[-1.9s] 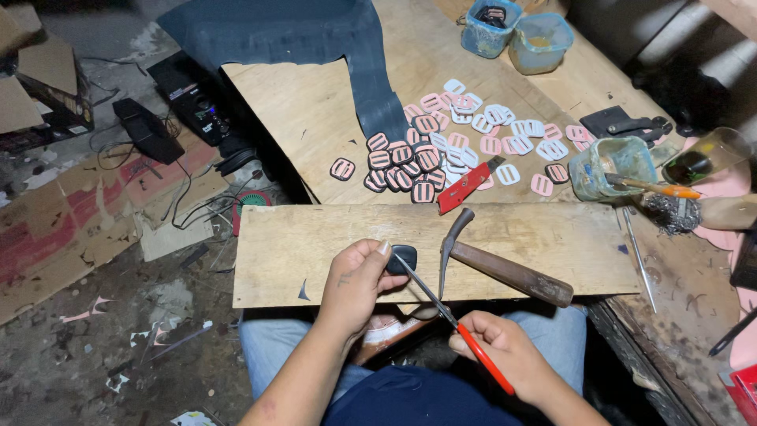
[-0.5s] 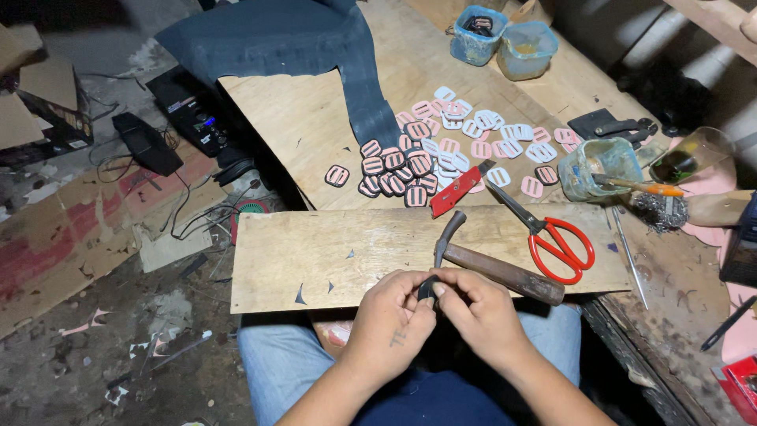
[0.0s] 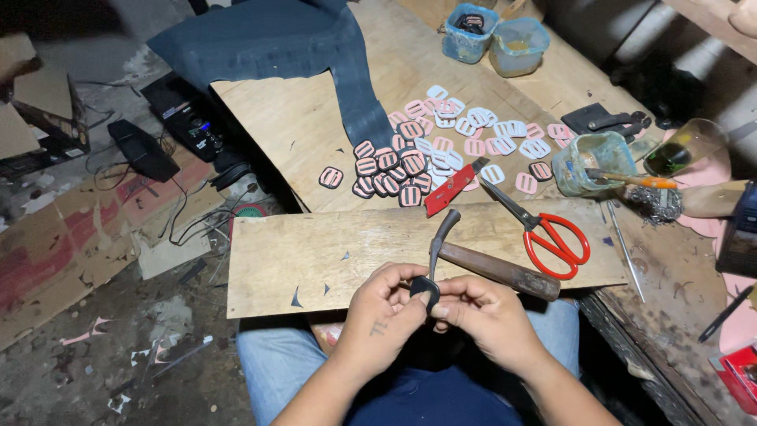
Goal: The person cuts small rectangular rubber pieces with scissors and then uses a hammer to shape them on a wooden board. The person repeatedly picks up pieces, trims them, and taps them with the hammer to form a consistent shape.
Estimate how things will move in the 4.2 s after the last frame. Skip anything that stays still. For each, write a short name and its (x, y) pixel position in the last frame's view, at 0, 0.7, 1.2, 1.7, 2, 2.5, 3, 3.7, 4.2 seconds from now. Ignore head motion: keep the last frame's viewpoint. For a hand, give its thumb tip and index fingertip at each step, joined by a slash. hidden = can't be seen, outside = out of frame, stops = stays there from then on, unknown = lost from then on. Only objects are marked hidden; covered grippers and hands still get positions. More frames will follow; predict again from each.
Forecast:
wooden-handled hammer: (480, 263) (480, 263) (480, 263) (480, 263) (480, 263) (481, 263) (461, 253) (434, 262) (417, 267)
black rubber-covered buckle piece: (425, 292) (437, 281) (429, 288) (421, 291) (427, 295) (412, 276) (395, 261) (393, 263) (386, 264)
left hand: (425, 299)/(428, 277) (424, 295)/(434, 293) (421, 291)/(433, 281) (420, 298)/(422, 275) (422, 306)/(427, 280) (405, 284)/(408, 271) (389, 280)/(396, 263) (391, 276)/(379, 242) (391, 278)/(377, 240)
right hand: (441, 309)/(431, 290) (439, 297)/(426, 297) (443, 293)/(443, 285) (441, 304)/(436, 293) (445, 308)/(434, 289) (444, 290)/(447, 271) (464, 271)/(468, 250) (441, 281)/(439, 268) (423, 288)/(426, 283)

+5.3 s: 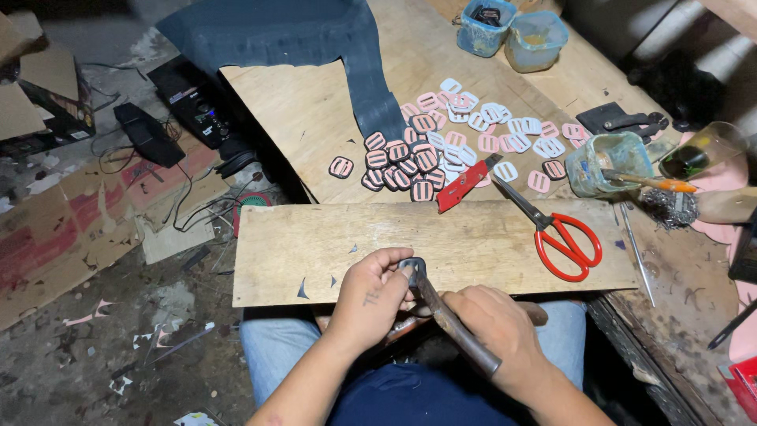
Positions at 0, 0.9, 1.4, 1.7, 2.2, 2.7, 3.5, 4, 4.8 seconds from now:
wooden-handled hammer: (464, 322) (462, 326) (470, 328) (469, 325) (467, 327) (469, 321) (448, 270) (446, 266) (457, 262)
black rubber-covered buckle piece: (412, 270) (420, 283) (416, 280) (418, 287) (415, 283) (414, 271) (405, 253) stops
left hand: (411, 272)/(415, 255) (407, 281)/(423, 266) (405, 284)/(417, 265) (412, 289)/(420, 277) (407, 286)/(417, 272) (397, 279)/(408, 249) (398, 271)/(398, 266) stops
right hand: (447, 327)/(443, 300) (441, 343)/(434, 315) (454, 335)/(448, 308) (452, 335)/(447, 308) (448, 336)/(446, 309) (447, 326)/(445, 304) (435, 278)/(422, 247) (436, 276)/(417, 242) (439, 272)/(432, 241)

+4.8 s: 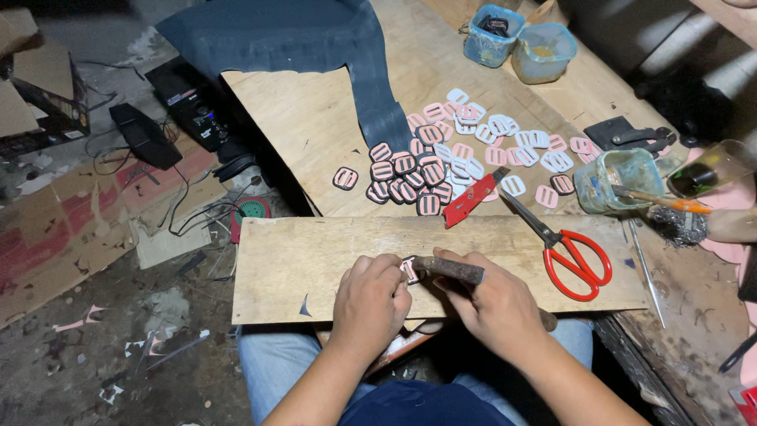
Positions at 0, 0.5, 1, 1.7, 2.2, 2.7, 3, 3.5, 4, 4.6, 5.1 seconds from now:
wooden-handled hammer: (464, 279) (451, 263) (445, 257) (495, 287) (487, 287) stops
black rubber-covered buckle piece: (410, 270) (410, 271) (409, 273) (406, 256) (428, 272) (457, 230) (458, 222) (457, 221) (477, 179) (503, 24) (503, 24)
left hand: (401, 286)/(402, 281) (402, 288)/(402, 282) (401, 286)/(402, 281) (400, 266)/(399, 253) (414, 268)/(424, 268) (399, 234)/(391, 239) (400, 238)/(389, 243) (402, 238)/(391, 241) (407, 246)/(397, 247) (407, 262)/(397, 257) (408, 241)/(397, 242)
right hand: (445, 287)/(438, 256) (430, 274)/(426, 249) (425, 272)/(423, 252) (450, 289)/(447, 254) (444, 284)/(447, 257) (464, 234)/(464, 224) (463, 225)/(462, 218) (464, 222)/(464, 219) (486, 174)/(481, 172) (478, 33)/(473, 40) (429, 185)/(428, 164)

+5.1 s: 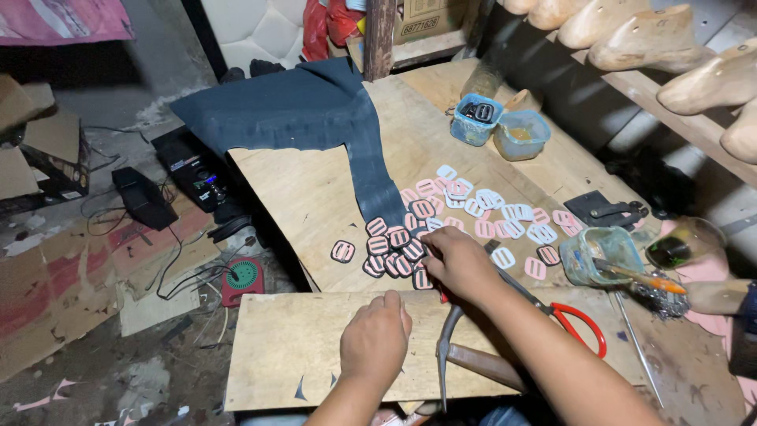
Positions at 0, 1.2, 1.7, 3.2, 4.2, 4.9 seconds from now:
red-handled scissors: (556, 314) (546, 343) outside outside outside outside
black rubber-covered buckle piece: hidden (405, 316) (412, 331) (410, 334) (409, 340) (403, 328)
left hand: (403, 310)/(392, 311) (397, 317)/(397, 304) (401, 328)/(402, 317) (395, 332)/(402, 332) (396, 324)/(405, 337) (399, 335)/(392, 329)
right hand: (423, 255)/(421, 234) (536, 369)/(539, 336) (478, 425)/(450, 424) outside outside outside

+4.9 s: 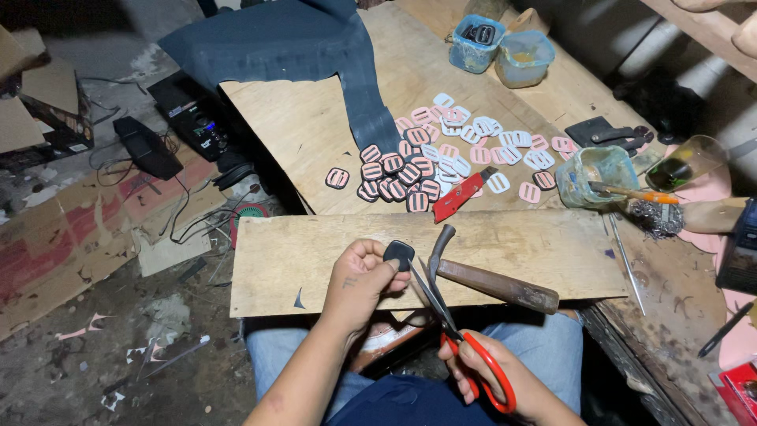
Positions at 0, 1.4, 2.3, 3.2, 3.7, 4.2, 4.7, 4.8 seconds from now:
red-handled scissors: (457, 336) (441, 332) (441, 331) (456, 339) (453, 345) (452, 343) (449, 335) (451, 334)
black rubber-covered buckle piece: (399, 254) (403, 258) (403, 259) (407, 271) (400, 261) (399, 274) stops
left hand: (395, 261)/(389, 256) (388, 256)/(397, 262) (388, 256)/(399, 261) (395, 261)/(403, 270) (397, 268)/(394, 249) (389, 259)/(398, 267) stops
right hand: (462, 345)/(446, 358) (445, 337)/(431, 357) (441, 338)/(432, 361) (458, 348)/(452, 362) (460, 357)/(443, 366) (452, 359)/(446, 365) (443, 365)/(470, 354) (443, 363)/(466, 351)

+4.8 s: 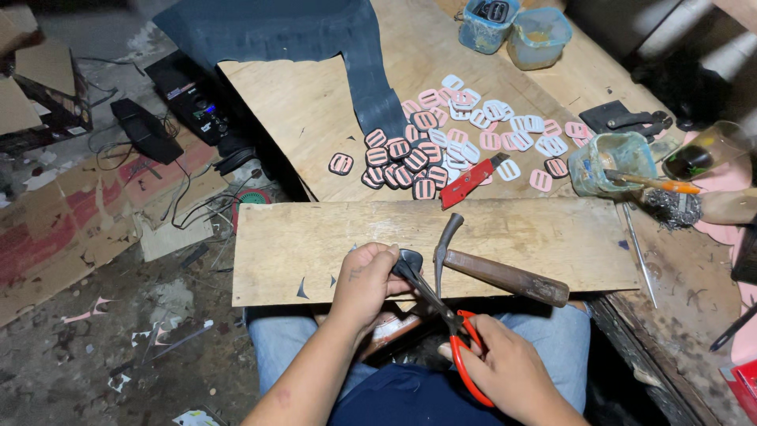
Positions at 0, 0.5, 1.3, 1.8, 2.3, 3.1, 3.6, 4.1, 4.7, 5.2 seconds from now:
red-handled scissors: (455, 323) (454, 322) (461, 327) (460, 325) (462, 323) (513, 210) (525, 196) (529, 195) (531, 203) (535, 215)
black rubber-covered buckle piece: (408, 263) (409, 260) (411, 260) (412, 262) (412, 264) (391, 236) (392, 228) (392, 228) (396, 235) (398, 248)
left hand: (393, 248)/(402, 260) (395, 254)/(404, 257) (403, 260)/(404, 244) (406, 263)/(407, 253) (402, 261)/(405, 253) (391, 236)/(393, 229) (390, 228)/(388, 222) (394, 227)/(391, 223) (397, 235)/(396, 230) (397, 249)/(398, 242)
right hand: (447, 352)/(471, 341) (447, 344)/(465, 348) (456, 355)/(471, 348) (451, 349)/(473, 340) (457, 347)/(476, 342) (515, 230)/(533, 214) (526, 217)/(541, 204) (528, 213)/(540, 199) (535, 225)/(549, 205) (540, 237)/(556, 213)

